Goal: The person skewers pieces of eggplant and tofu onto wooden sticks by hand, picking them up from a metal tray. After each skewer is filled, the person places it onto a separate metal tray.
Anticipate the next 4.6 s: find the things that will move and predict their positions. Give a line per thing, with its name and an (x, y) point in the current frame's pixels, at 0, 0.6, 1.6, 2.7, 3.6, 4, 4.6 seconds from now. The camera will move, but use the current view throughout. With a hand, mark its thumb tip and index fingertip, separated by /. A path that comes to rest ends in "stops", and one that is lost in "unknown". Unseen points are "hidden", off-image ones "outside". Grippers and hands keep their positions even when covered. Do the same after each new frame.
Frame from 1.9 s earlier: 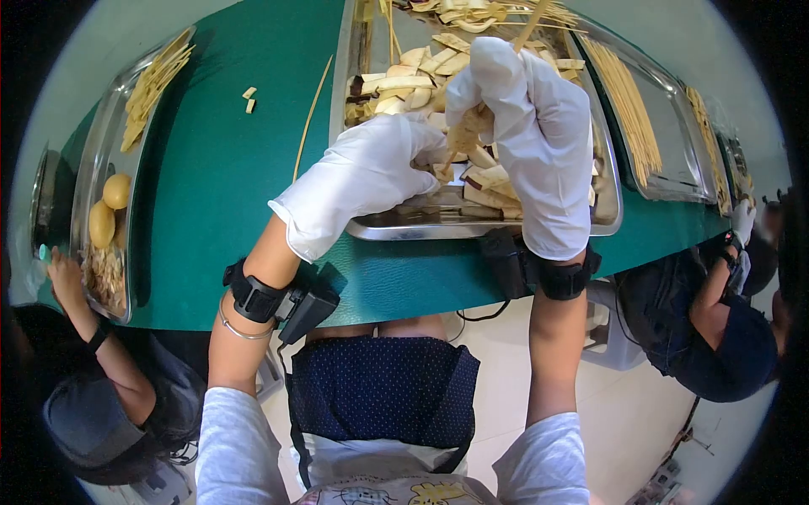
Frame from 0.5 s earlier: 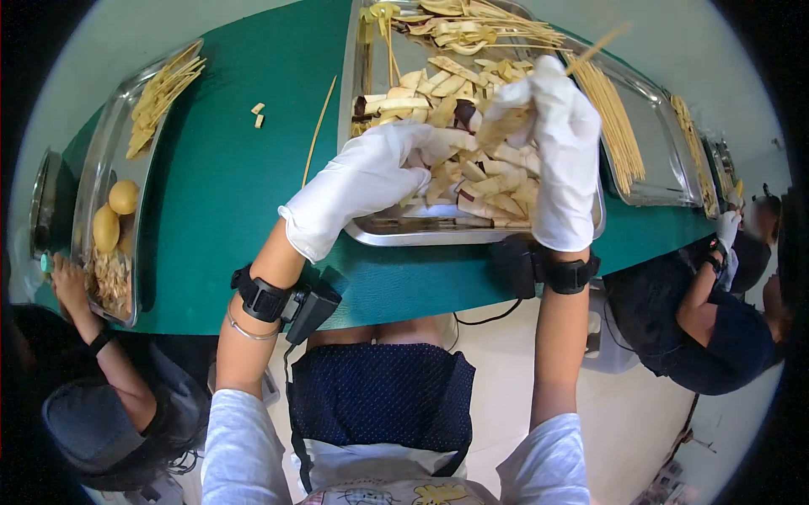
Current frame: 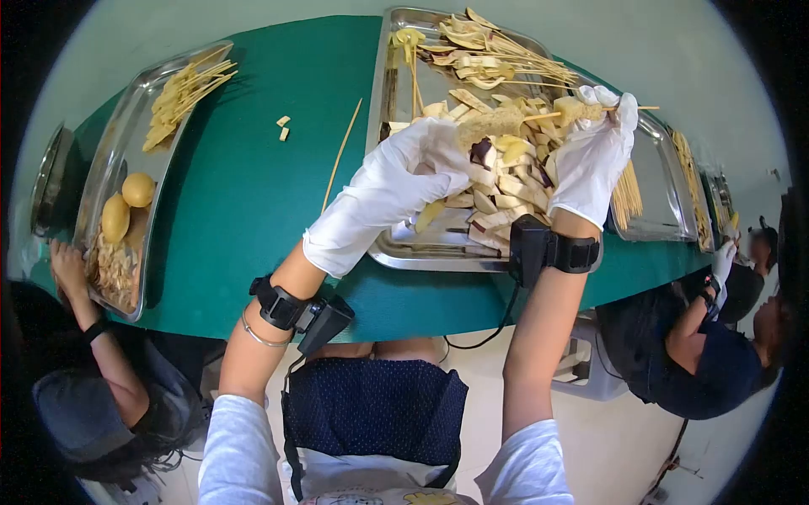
wooden skewer with eggplant slices: (537, 117) (532, 114) (529, 116) (529, 126) (523, 119) (512, 117) (534, 121)
left hand: (453, 177)/(460, 135) (431, 132)/(447, 142) (432, 124)/(442, 126) (445, 152)/(442, 120) stops
right hand: (627, 99)/(603, 93) (639, 99)/(595, 92) (619, 103)/(559, 89) (625, 116)/(599, 99) (617, 107)/(582, 94) (599, 96)/(569, 88) (635, 123)/(580, 104)

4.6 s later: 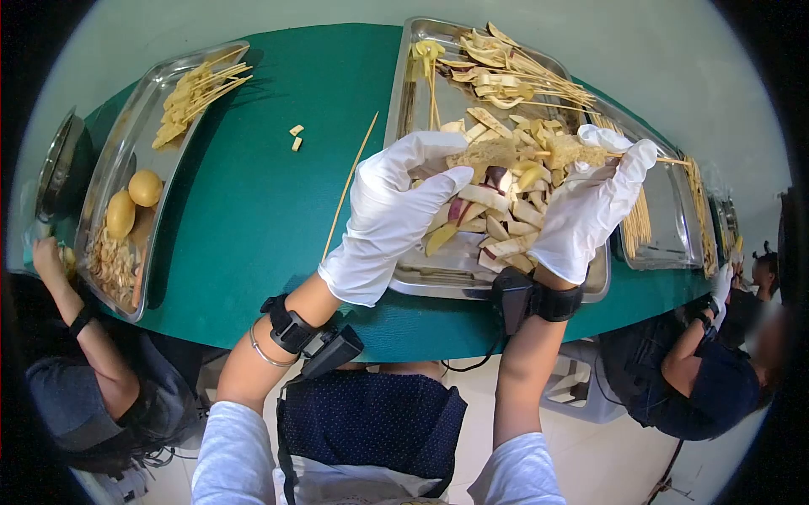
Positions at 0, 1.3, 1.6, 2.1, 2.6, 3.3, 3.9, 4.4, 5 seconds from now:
wooden skewer with eggplant slices: (556, 151) (535, 149) (533, 147) (527, 146) (520, 144) (525, 147) (537, 149) (537, 144) (512, 152)
left hand: (461, 176)/(459, 146) (459, 177)/(457, 153) (461, 179)/(460, 153) (462, 179)/(460, 153) (463, 173)/(458, 153) (468, 174)/(459, 156) (461, 177)/(458, 154) (460, 168)/(455, 134) (464, 185)/(450, 160)
right hand: (656, 159)/(602, 135) (635, 138)/(582, 126) (629, 135)/(579, 124) (611, 127)/(580, 114) (620, 121)/(559, 117) (635, 131)/(581, 117) (648, 144)/(592, 127) (648, 142)/(583, 123) (590, 114)/(513, 134)

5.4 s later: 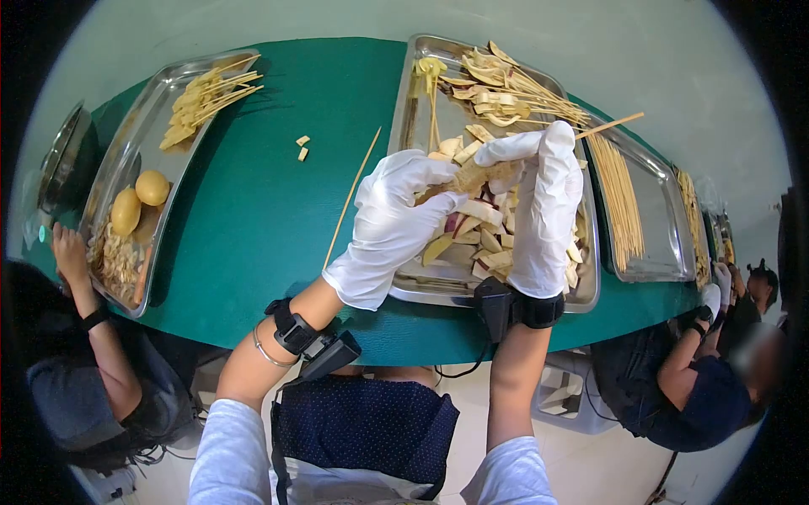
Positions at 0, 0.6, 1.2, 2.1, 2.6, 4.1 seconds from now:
wooden skewer with eggplant slices: (496, 167) (496, 156) (496, 158) (509, 179) (513, 185) (557, 97)
left hand: (455, 199)/(449, 176) (465, 204)/(452, 175) (452, 193)/(442, 173) (456, 200)/(455, 178) (454, 203)/(461, 178) (431, 185)/(433, 177)
right hand: (565, 129)/(501, 150) (542, 122)/(486, 131) (525, 153)/(508, 148) (479, 211)/(480, 179) (492, 211)/(499, 175) (663, 202)/(642, 178)

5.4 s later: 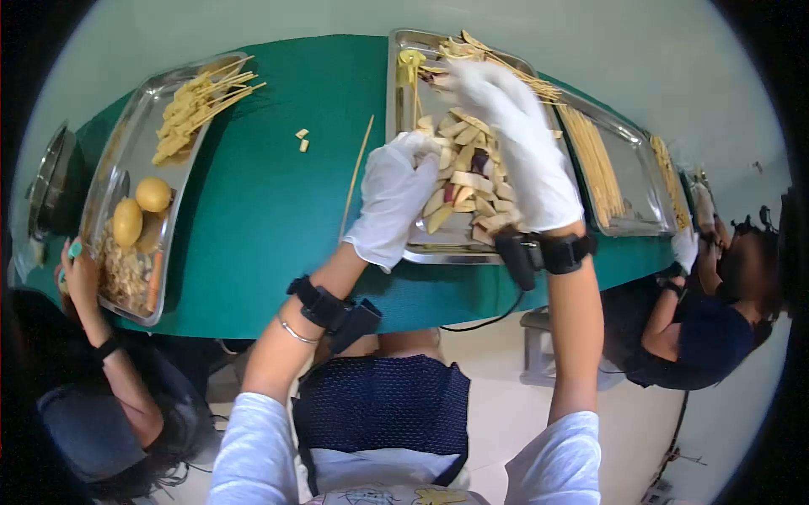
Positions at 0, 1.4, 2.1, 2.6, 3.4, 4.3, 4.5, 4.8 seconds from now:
thin wooden skewer: hidden (606, 117) (535, 163) (610, 165) (577, 207) (565, 190) (583, 185) (606, 211)
pale eggplant slice: hidden hidden hidden hidden (552, 196) (543, 177) (556, 167) (567, 188)
left hand: (433, 160)/(435, 155) (442, 197)/(446, 167) (434, 168)/(451, 155) (441, 166)/(452, 135) (435, 175)/(447, 159) (478, 170)/(467, 151) (475, 155)/(465, 139) (448, 130)/(447, 116)
right hand: (478, 82)/(456, 74) (646, 149)/(641, 149) (580, 173)/(578, 160) (602, 143)/(571, 133) (567, 179)/(554, 177) (547, 160)/(555, 164) (565, 157)/(571, 163) (582, 181)/(587, 184)

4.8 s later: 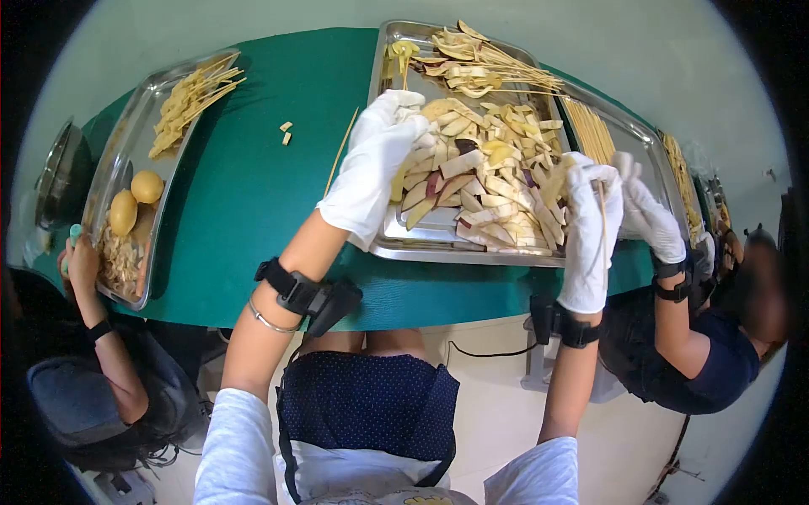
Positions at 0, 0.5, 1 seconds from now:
thin wooden skewer: (602, 208) (418, 209) (402, 235)
pale eggplant slice: (411, 116) (353, 117) (350, 113)
pale eggplant slice: (556, 181) (385, 191) (380, 176)
left hand: (423, 118)/(423, 104) (350, 128)/(343, 113) (354, 129)/(348, 108)
right hand: (574, 172)/(579, 176) (396, 183)/(406, 174) (380, 215)/(383, 208)

